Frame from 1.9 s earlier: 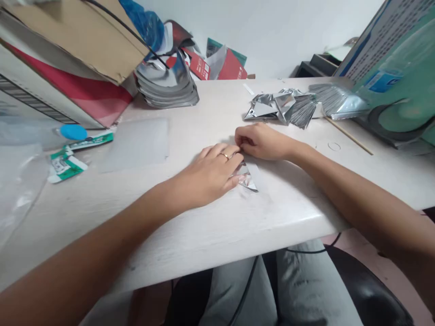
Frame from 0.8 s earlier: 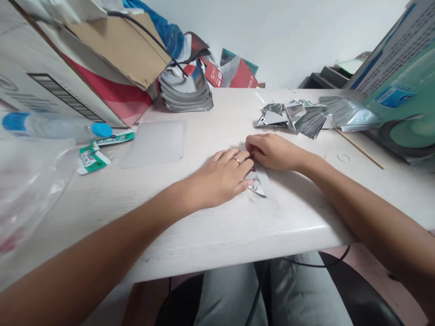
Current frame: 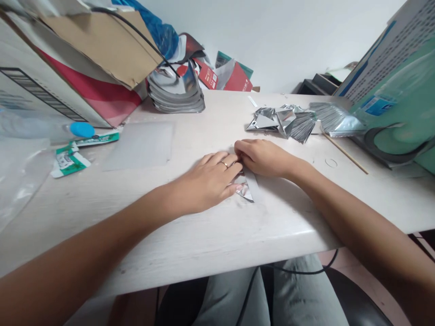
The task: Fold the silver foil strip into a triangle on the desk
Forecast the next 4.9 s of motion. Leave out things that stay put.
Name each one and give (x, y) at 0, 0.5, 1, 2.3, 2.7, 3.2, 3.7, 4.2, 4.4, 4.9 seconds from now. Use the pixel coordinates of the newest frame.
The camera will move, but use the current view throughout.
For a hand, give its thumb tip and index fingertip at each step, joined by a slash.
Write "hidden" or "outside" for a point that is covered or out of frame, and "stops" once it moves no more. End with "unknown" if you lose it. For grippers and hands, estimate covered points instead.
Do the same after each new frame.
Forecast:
right hand: (244, 158)/(242, 159) (244, 158)/(241, 159) (245, 158)/(242, 159) (256, 161)/(243, 162) (254, 160)/(242, 160) (246, 161)/(241, 160) (250, 162)/(241, 161) (249, 162)/(239, 160) stops

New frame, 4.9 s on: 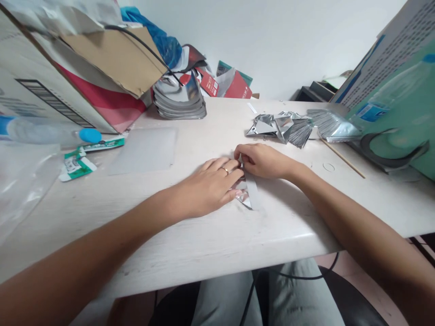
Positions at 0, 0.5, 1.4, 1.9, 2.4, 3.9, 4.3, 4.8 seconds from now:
right hand: (247, 165)/(237, 162) (249, 169)/(237, 168) (250, 167)/(237, 168) (253, 166)/(238, 165) (252, 166)/(250, 167) (247, 169)/(249, 171) (247, 168)/(250, 171) (250, 166)/(255, 168)

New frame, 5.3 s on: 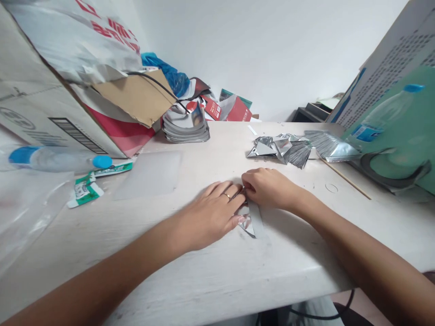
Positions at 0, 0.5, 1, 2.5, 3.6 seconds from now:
right hand: (251, 189)/(254, 191) (253, 190)/(252, 193) (252, 190)/(251, 193) (251, 190)/(255, 195) (249, 187)/(245, 186)

